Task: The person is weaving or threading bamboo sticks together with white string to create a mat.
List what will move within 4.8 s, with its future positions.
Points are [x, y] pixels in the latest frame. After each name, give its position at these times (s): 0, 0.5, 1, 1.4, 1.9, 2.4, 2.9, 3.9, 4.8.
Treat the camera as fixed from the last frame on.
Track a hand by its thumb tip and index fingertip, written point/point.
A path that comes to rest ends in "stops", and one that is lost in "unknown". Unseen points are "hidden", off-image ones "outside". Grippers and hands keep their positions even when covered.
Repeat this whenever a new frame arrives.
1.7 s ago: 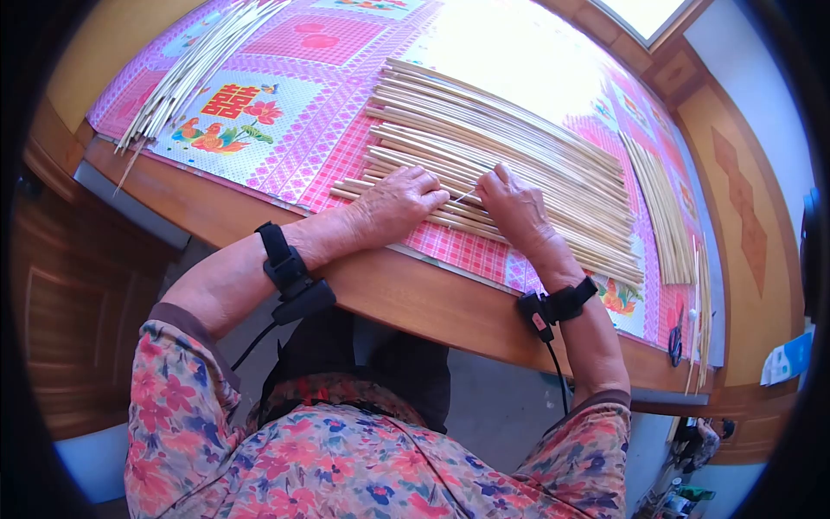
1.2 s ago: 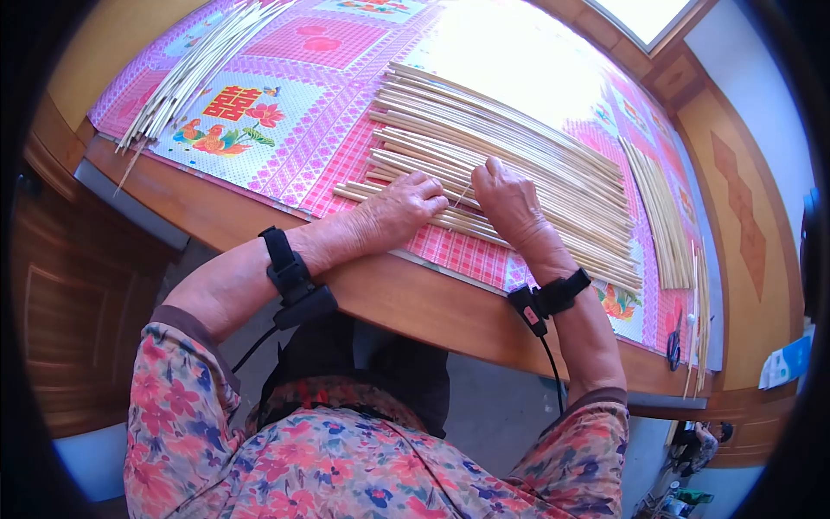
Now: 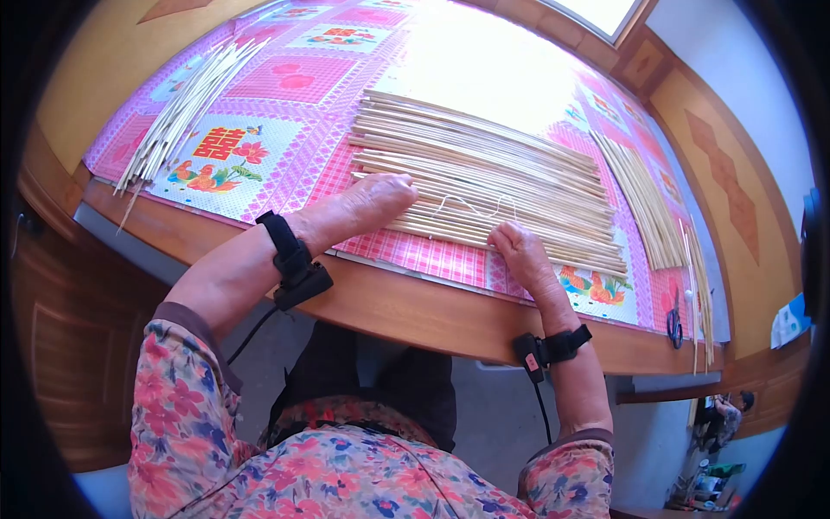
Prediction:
white string with needle: [475, 209] [479, 212] [482, 211] [482, 216] [493, 306] [452, 352] [455, 302] [455, 292] hidden
right hand: [495, 232]/[494, 239] [496, 232]/[495, 240] [496, 230]/[496, 239] [499, 228]/[496, 235] [609, 280]/[593, 260] [534, 269]/[525, 258] [459, 232]/[451, 231] [449, 222]/[458, 228] unknown

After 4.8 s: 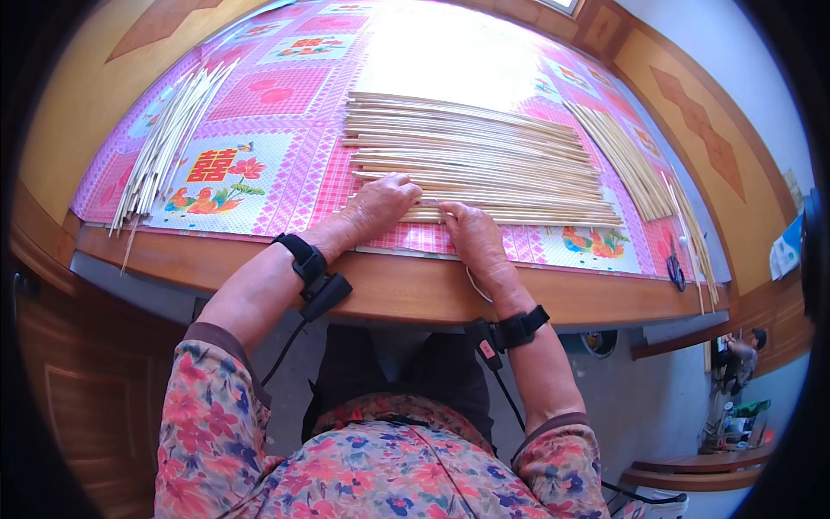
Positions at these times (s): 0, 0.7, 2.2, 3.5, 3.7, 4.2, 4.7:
white string with needle: hidden [475, 286] [472, 283] [438, 221] [438, 223] stops

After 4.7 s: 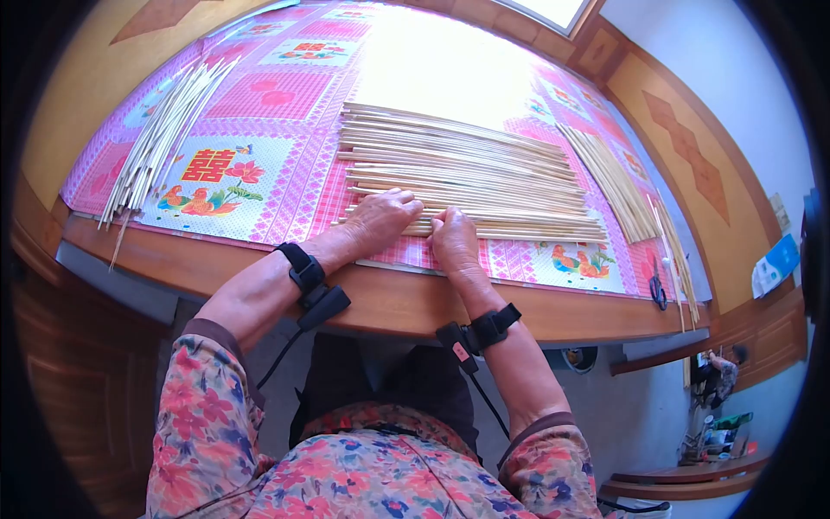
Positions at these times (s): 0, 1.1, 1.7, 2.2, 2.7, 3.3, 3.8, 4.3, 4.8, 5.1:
white string with needle: [431, 243] hidden [430, 245] [452, 275] [446, 266] [445, 263] [433, 252] [444, 203] [433, 207] [432, 202]

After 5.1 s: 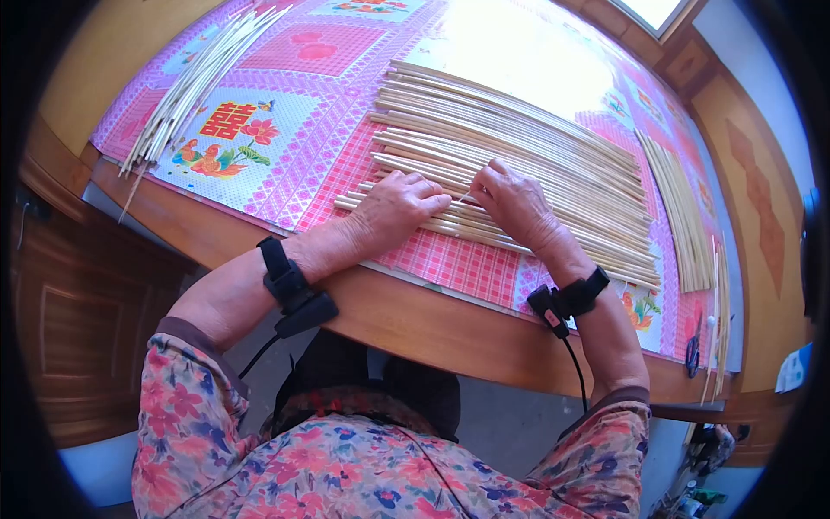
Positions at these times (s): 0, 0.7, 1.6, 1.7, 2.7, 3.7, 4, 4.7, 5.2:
white string with needle: [464, 197] [486, 188] [547, 211] [548, 211] [532, 197] [498, 179] [496, 176] [500, 212] [497, 218]
bamboo stick mat: [508, 167] [508, 167] [552, 184] [556, 182] [541, 175] [529, 161] [529, 161] [526, 180] [531, 189]
left hand: [432, 209]/[444, 197] [433, 210]/[450, 197] [455, 208]/[474, 173] [457, 203]/[478, 168] [440, 165]/[441, 162] [443, 160]/[437, 158] [435, 154]/[443, 147] [431, 194]/[440, 186] [420, 190]/[429, 185]
right hand: [476, 189]/[479, 188] [517, 190]/[517, 185] [608, 243]/[603, 251] [607, 249]/[601, 255] [580, 240]/[574, 220] [516, 223]/[518, 222] [506, 228]/[509, 224] [505, 268]/[510, 264] [503, 269]/[508, 268]

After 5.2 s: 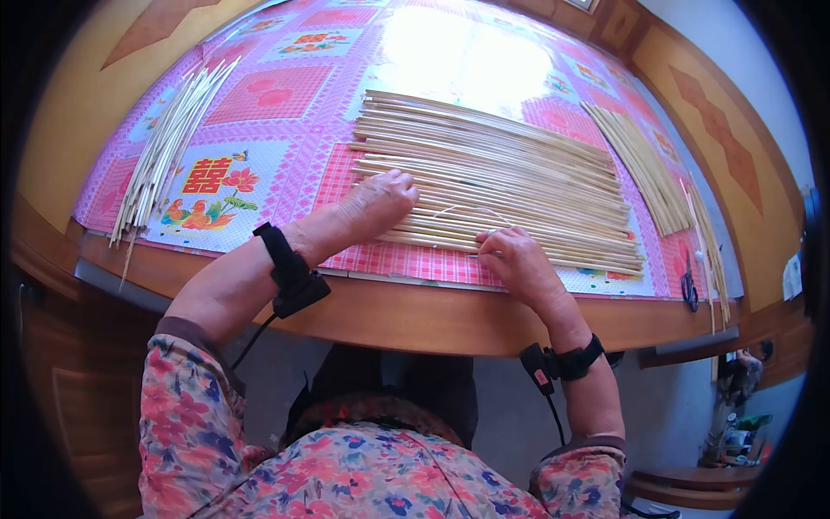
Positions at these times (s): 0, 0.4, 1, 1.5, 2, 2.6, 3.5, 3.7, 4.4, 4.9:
white string with needle: [469, 210] [469, 211] [465, 211] [461, 212] [462, 210] [462, 212] [473, 209] [468, 209] [470, 213] [452, 289]
right hand: [485, 253]/[490, 252] [485, 252]/[488, 251] [483, 249]/[484, 246] [481, 245]/[483, 243] [480, 245]/[483, 243] [481, 248]/[485, 245] [511, 201]/[507, 203] [508, 206]/[506, 209] [509, 205]/[509, 207] [553, 216]/[546, 211]

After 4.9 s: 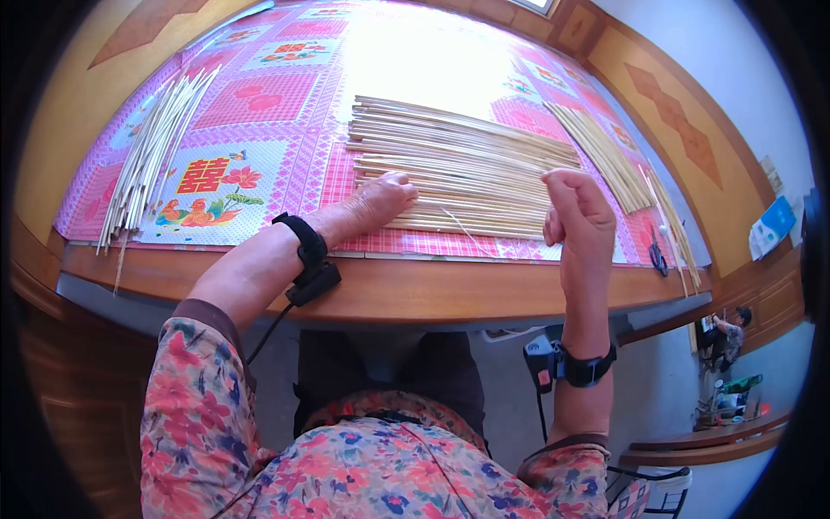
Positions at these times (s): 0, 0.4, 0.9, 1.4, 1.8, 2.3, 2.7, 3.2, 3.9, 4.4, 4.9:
white string with needle: [477, 245] [472, 293] [469, 299] stops
right hand: [551, 179]/[545, 177] [445, 209]/[443, 209] [442, 215]/[441, 210] stops

